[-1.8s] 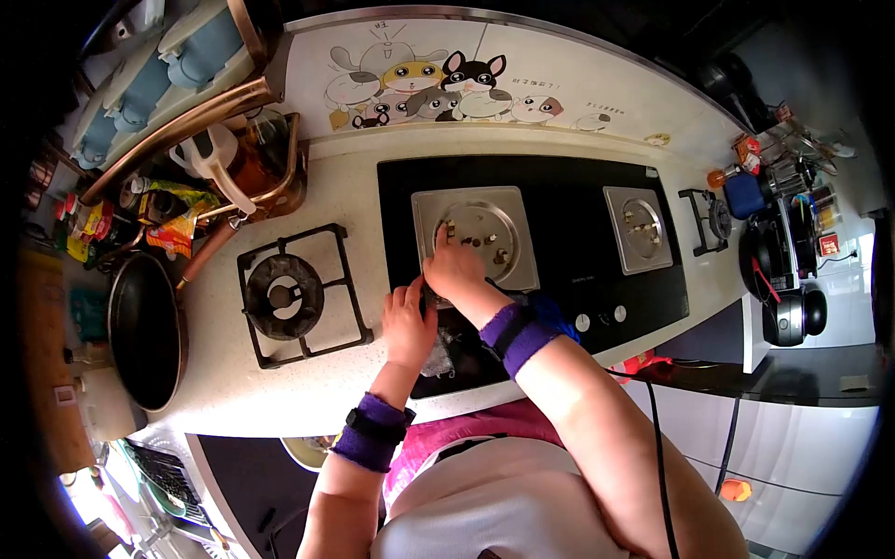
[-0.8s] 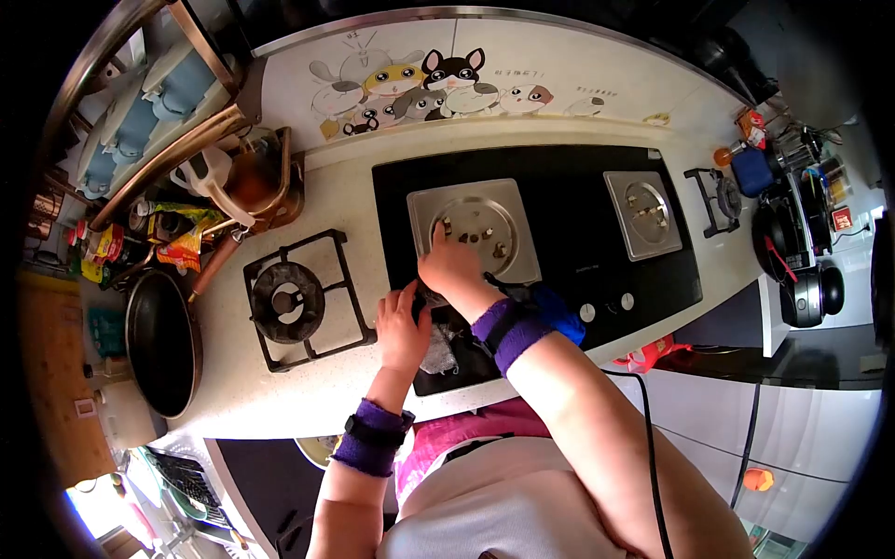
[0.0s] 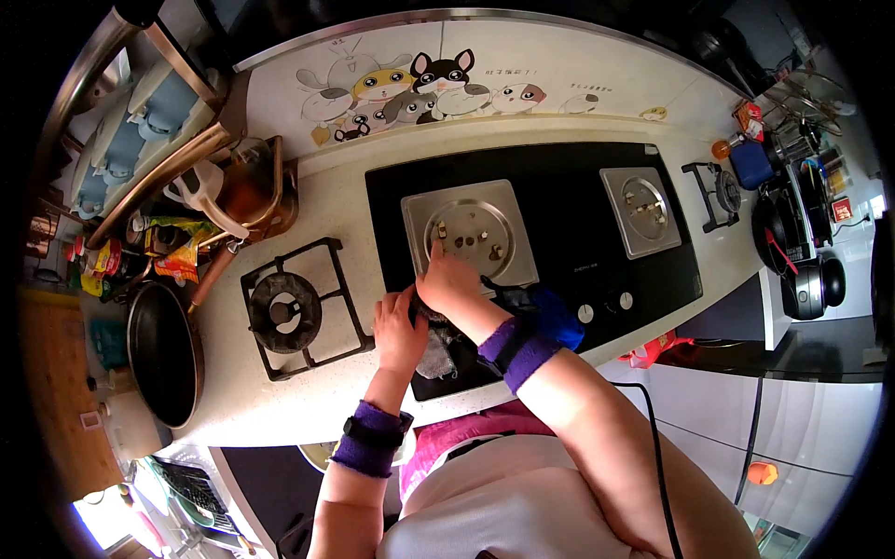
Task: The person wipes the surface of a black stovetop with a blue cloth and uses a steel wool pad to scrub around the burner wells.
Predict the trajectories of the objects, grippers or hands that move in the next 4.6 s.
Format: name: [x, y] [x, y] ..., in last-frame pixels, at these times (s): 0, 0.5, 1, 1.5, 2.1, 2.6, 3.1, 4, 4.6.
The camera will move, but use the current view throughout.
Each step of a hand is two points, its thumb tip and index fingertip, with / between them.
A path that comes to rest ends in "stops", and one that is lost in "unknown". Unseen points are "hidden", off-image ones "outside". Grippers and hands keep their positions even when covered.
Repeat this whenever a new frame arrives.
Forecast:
steel wool pad: [422, 303] [427, 295] [419, 251] [424, 229] [426, 222] [424, 226] stops
left hand: [416, 315]/[411, 285] [425, 299]/[412, 280] [430, 272]/[426, 246] [422, 259]/[436, 236] [423, 250]/[438, 232] [425, 253]/[436, 233] [426, 264]/[438, 239] [422, 254]/[436, 228] [426, 255]/[433, 230]
right hand: [424, 275]/[441, 233] [432, 275]/[448, 256] [471, 306]/[477, 300] [488, 308]/[489, 300] stops

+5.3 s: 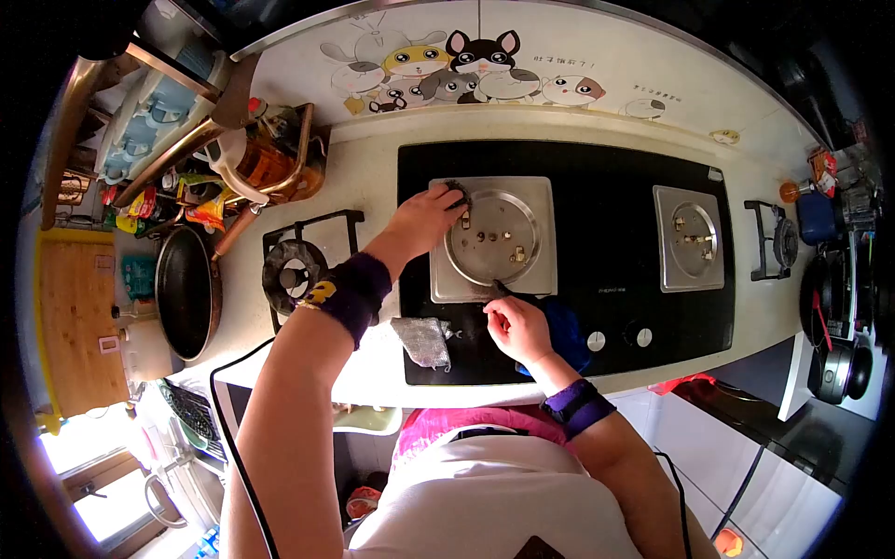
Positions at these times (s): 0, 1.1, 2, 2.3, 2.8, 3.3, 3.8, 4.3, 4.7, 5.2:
steel wool pad: [456, 197] [441, 228] [441, 220] [443, 221] [458, 227] [460, 222] [460, 225] [452, 237] [444, 235] [462, 266]
left hand: [447, 223]/[465, 207] [451, 253]/[459, 232] [451, 249]/[457, 237] [452, 250]/[462, 236] [458, 251]/[467, 235] [466, 244]/[473, 228] [463, 260]/[475, 230] [448, 260]/[463, 244] [453, 263]/[465, 245] [468, 289]/[477, 273]

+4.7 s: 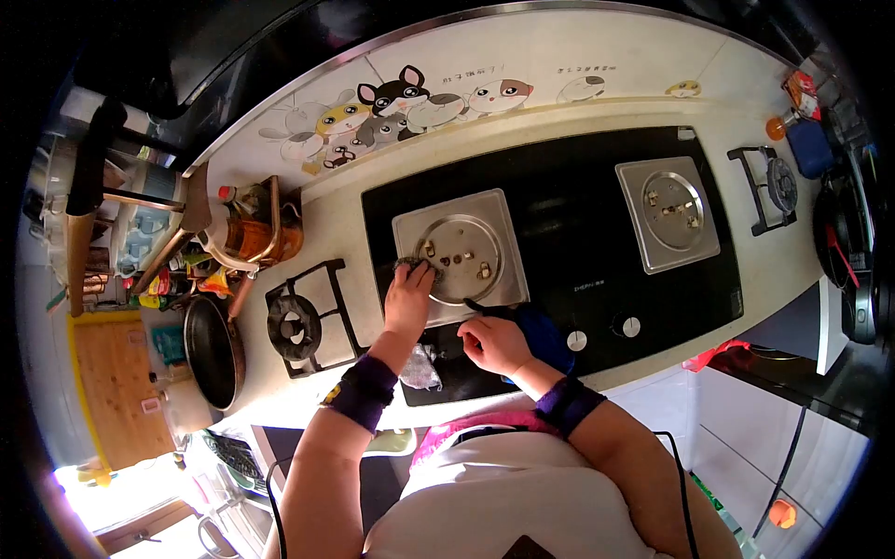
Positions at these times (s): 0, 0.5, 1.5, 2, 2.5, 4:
steel wool pad: [410, 267] [433, 292] [428, 283] [443, 236] [423, 244] [470, 223]
left hand: [424, 290]/[431, 272] [443, 312]/[448, 296] [431, 296]/[437, 282] [452, 246]/[450, 245] [428, 260]/[428, 246] [449, 320]/[449, 302]
right hand: [467, 340]/[466, 334] [465, 338]/[464, 333] [467, 340]/[467, 335] [467, 339]/[468, 335] [468, 340]/[469, 335] [473, 240]/[464, 232]

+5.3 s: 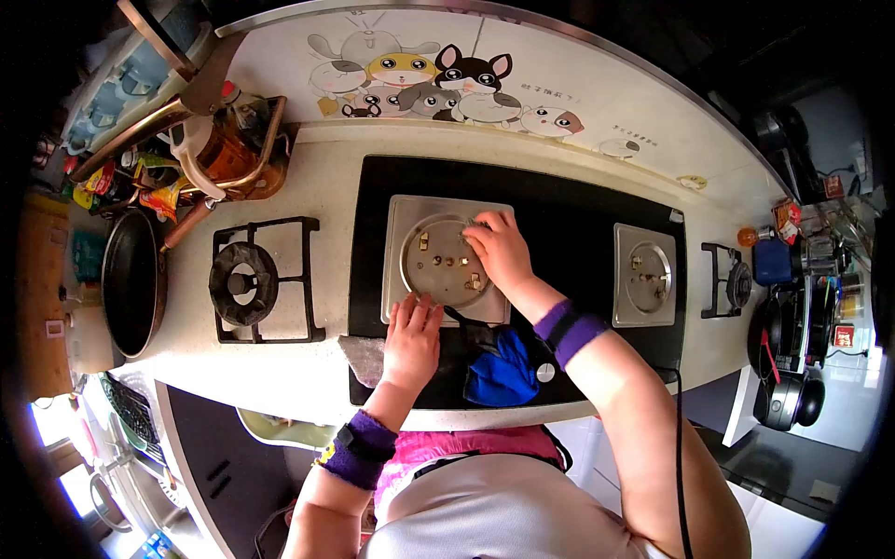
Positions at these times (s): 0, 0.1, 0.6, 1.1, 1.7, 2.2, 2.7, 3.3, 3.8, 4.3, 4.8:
steel wool pad: [475, 228] [468, 220] [477, 228] [473, 226] [474, 222] [444, 219] [433, 225] [440, 223] [446, 222] [452, 214] [452, 216]
left hand: [433, 333]/[439, 306] [433, 334]/[439, 307] [435, 333]/[439, 306] [434, 332]/[439, 306] [435, 334]/[440, 307] [433, 332]/[443, 305] [436, 330]/[445, 305] [436, 327]/[444, 305] [435, 327]/[442, 302] [435, 314]/[437, 302] [417, 233]/[423, 233]
right hand: [470, 238]/[467, 233] [466, 232]/[464, 227] [471, 237]/[469, 233] [469, 238]/[468, 234] [469, 238]/[467, 233] [441, 227]/[438, 218] [433, 234]/[429, 230] [432, 236]/[428, 232] [440, 230]/[436, 225] [442, 225]/[439, 216] [447, 229]/[442, 217]

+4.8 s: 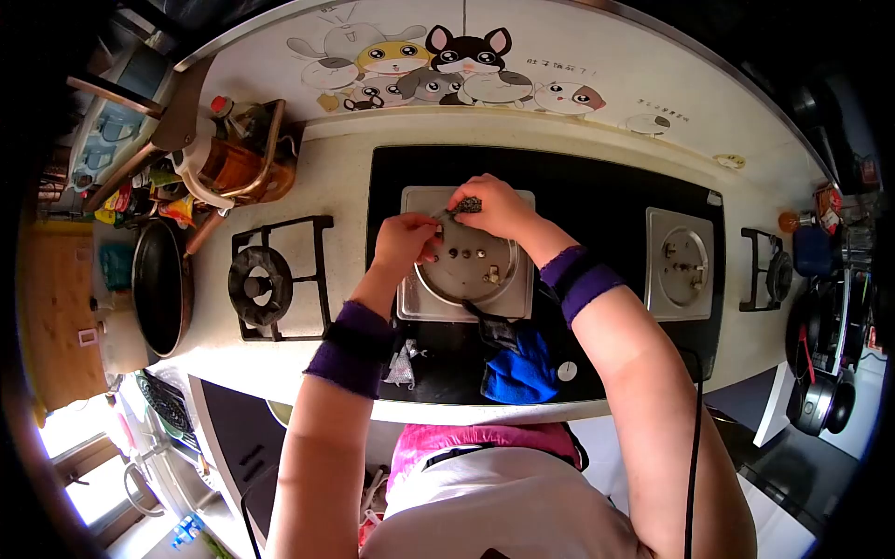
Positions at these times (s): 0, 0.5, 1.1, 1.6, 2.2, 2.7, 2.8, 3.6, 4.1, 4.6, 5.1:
steel wool pad: [466, 207] [465, 207] [465, 206] [459, 208] [446, 220] [447, 223] [446, 226] [452, 215] [599, 248] [667, 279] [670, 281]
left hand: [430, 226]/[437, 224] [430, 223]/[435, 228] [433, 222]/[435, 226] [429, 226]/[433, 227] [430, 261]/[435, 254] [431, 263]/[433, 253] [430, 264]/[432, 255] [437, 277]/[441, 266] [436, 314]/[445, 299] [643, 331]/[651, 325] [657, 308]/[661, 300]
right hand: [461, 221]/[454, 208] [461, 219]/[454, 207] [459, 218]/[452, 206] [458, 222]/[448, 204] [447, 229]/[441, 223] [450, 238]/[446, 213] [446, 238]/[445, 209] [450, 222]/[450, 203] [589, 254]/[603, 235] [666, 283]/[670, 276] [664, 276]/[668, 269]

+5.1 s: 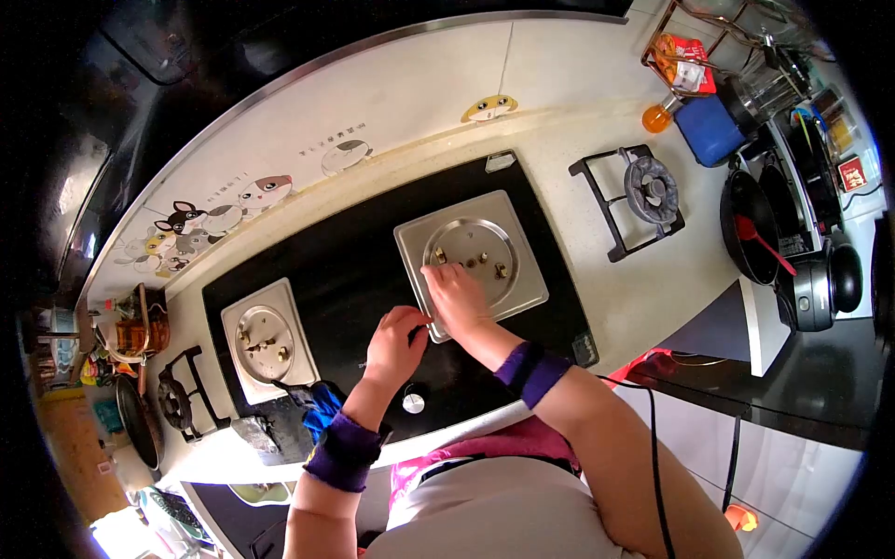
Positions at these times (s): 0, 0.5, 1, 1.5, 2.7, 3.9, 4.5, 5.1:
steel wool pad: [439, 291] [437, 293] [505, 297] hidden [514, 297] [483, 272] stops
left hand: [423, 329]/[428, 319] [424, 319]/[432, 310] [440, 338]/[448, 321] [442, 337]/[446, 326] [502, 302]/[500, 277] [483, 301]/[492, 272] [491, 303]/[494, 271] [487, 308]/[495, 280]
right hand: [436, 288]/[434, 279] [445, 295]/[443, 288] [507, 308]/[501, 288] [493, 282]/[493, 271] [506, 310]/[520, 276] [520, 313]/[518, 293] stops

